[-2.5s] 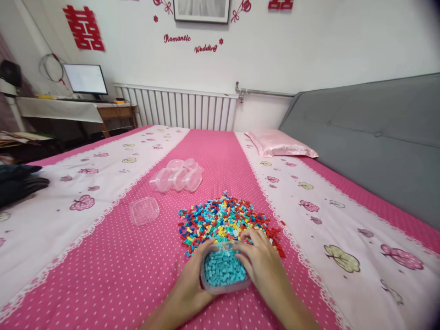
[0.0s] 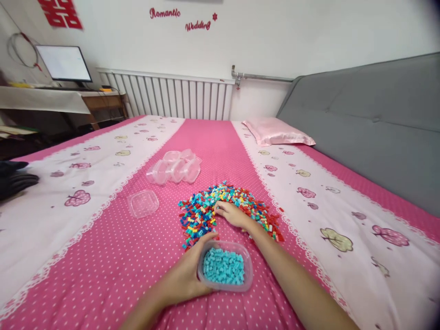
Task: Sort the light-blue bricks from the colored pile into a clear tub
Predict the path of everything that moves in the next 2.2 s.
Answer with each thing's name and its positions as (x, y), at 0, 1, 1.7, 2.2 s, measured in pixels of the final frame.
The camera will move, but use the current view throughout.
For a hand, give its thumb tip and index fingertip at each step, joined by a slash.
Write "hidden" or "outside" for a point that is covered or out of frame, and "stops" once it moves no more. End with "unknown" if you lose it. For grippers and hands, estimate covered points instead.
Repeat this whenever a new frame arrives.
clear plastic tub of light-blue bricks: (225, 266) (228, 242) stops
left hand: (220, 288)/(216, 234) (228, 260)/(216, 224) (230, 262)/(219, 227) (228, 261)/(219, 227)
right hand: (211, 210)/(213, 214) (239, 224)/(230, 214) (231, 231)/(228, 231) (236, 231)/(233, 231)

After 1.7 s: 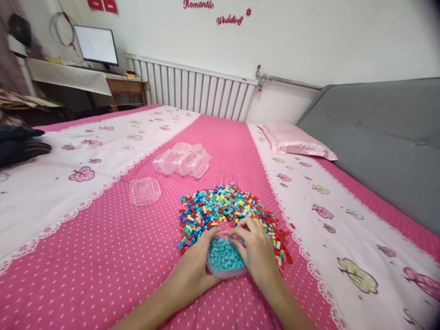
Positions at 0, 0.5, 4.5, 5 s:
clear plastic tub of light-blue bricks: (228, 255) (228, 253) (228, 245) (227, 246)
left hand: (229, 274)/(222, 231) (226, 272)/(222, 231) (221, 262)/(219, 227) (222, 258)/(218, 225)

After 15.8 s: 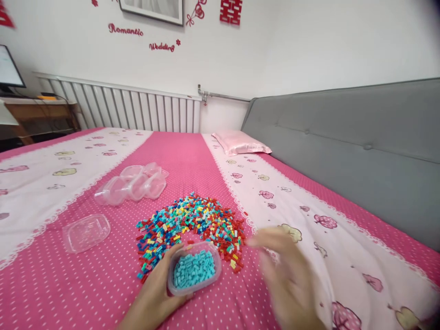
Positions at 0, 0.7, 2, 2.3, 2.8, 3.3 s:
clear plastic tub of light-blue bricks: (195, 269) (199, 273) (200, 279) (201, 281) (201, 280) (201, 285)
left hand: (189, 286)/(183, 248) (193, 292)/(187, 253) (200, 299)/(193, 258) (201, 304)/(195, 260) (201, 302)/(195, 259) (205, 310)/(198, 264)
right hand: (250, 250)/(245, 236) (228, 242)/(223, 233) (213, 256)/(210, 260) (212, 257)/(210, 260) (214, 279)/(209, 274) (207, 267)/(209, 267)

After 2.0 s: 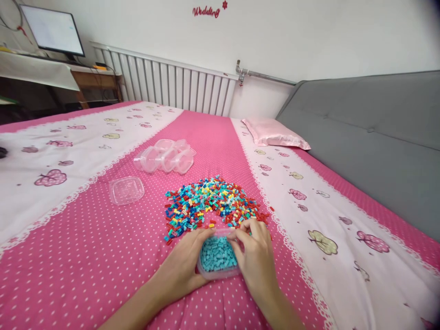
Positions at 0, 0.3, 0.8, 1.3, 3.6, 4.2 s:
left hand: (218, 272)/(216, 234) (218, 276)/(217, 236) (219, 275)/(217, 235) (223, 283)/(220, 240) (218, 270)/(216, 233) (216, 275)/(217, 235)
right hand: (234, 237)/(232, 241) (233, 238)/(231, 240) (231, 258)/(228, 252) (226, 245)/(230, 247) (324, 296)/(277, 301) (247, 222)/(240, 217)

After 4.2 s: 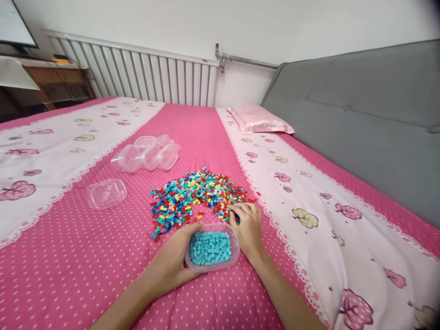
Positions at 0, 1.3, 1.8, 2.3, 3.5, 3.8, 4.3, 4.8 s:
clear plastic tub of light-blue bricks: (212, 247) (211, 254) (211, 250) (205, 233) stops
left hand: (206, 265)/(203, 228) (213, 279)/(209, 236) (210, 271)/(205, 231) (199, 249)/(197, 216) (205, 248)/(199, 213) stops
right hand: (233, 210)/(226, 207) (223, 236)/(218, 238) (223, 233)/(221, 236) (212, 222)/(209, 222) (214, 218)/(211, 219) (213, 220)/(210, 222) (213, 223)/(212, 221) (213, 218)/(214, 218)

